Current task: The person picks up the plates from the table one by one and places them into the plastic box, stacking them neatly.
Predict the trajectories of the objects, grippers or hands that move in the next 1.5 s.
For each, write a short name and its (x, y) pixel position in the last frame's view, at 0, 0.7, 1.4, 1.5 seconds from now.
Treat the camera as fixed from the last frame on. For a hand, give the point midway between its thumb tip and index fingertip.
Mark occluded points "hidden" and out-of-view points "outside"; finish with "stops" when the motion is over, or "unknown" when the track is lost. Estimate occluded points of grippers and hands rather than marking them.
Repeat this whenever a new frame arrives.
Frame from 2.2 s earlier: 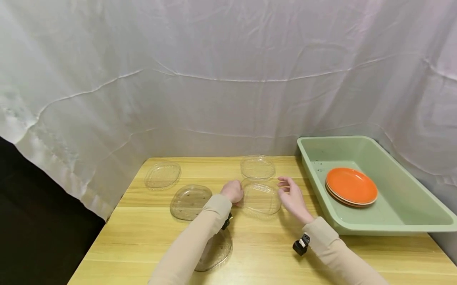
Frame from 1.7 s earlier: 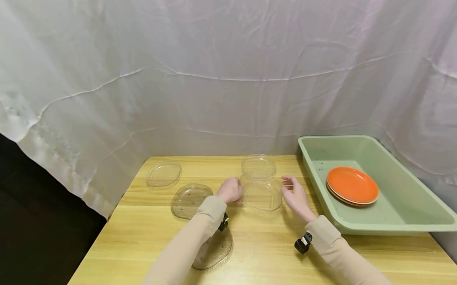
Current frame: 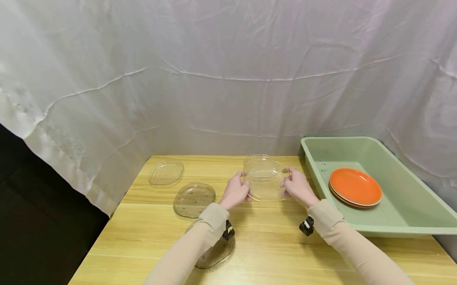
clear plastic plate: (267, 183) (270, 180) (285, 169) hidden
left hand: (250, 177) (252, 173) (257, 169) unknown
right hand: (286, 176) (290, 174) (305, 165) unknown

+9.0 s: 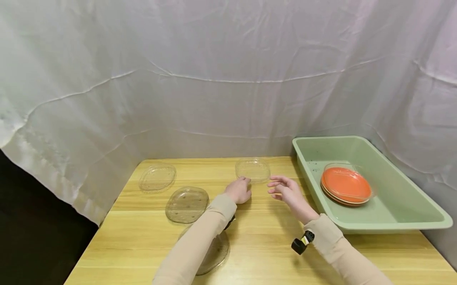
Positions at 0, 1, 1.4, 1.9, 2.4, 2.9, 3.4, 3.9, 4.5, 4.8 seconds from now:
clear plastic plate: (253, 170) (251, 187) (255, 197) (256, 199) (256, 200) (256, 200) (252, 199) (252, 191) (253, 183) (255, 184)
left hand: (252, 185) (252, 204) (250, 212) (244, 189) (240, 189) (238, 196) (237, 191) (236, 186) (238, 181) (241, 181)

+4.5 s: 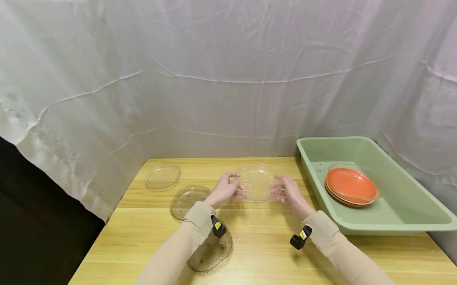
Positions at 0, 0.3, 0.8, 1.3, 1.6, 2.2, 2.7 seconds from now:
clear plastic plate: (256, 183) (258, 183) (263, 185) (264, 186) (266, 183) (284, 172) (316, 159)
left hand: (242, 180) (245, 180) (249, 183) (249, 179) (247, 173) (258, 170) (282, 172)
right hand: (278, 176) (277, 176) (278, 181) (280, 182) (283, 179) (301, 169) (327, 158)

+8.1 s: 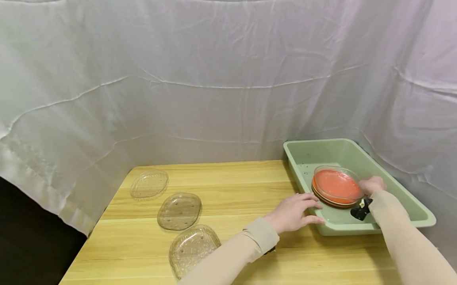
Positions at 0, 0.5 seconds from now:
left hand: (325, 215) (312, 203)

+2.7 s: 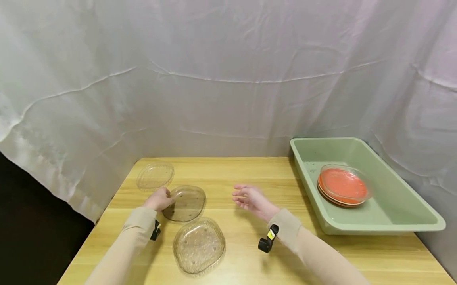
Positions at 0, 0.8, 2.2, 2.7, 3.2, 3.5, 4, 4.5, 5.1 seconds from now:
smoky brown transparent plate: (184, 203) (187, 202) (234, 183) (242, 182) (246, 186) (246, 188) (246, 189) (248, 188) (256, 183)
left hand: (173, 197) (176, 199) (219, 179) (228, 178) (232, 182) (232, 183) (231, 182) (226, 178) (228, 174)
right hand: (237, 191) (237, 194) (260, 187) (265, 178) (259, 180) (260, 183) (260, 184) (263, 183) (271, 179)

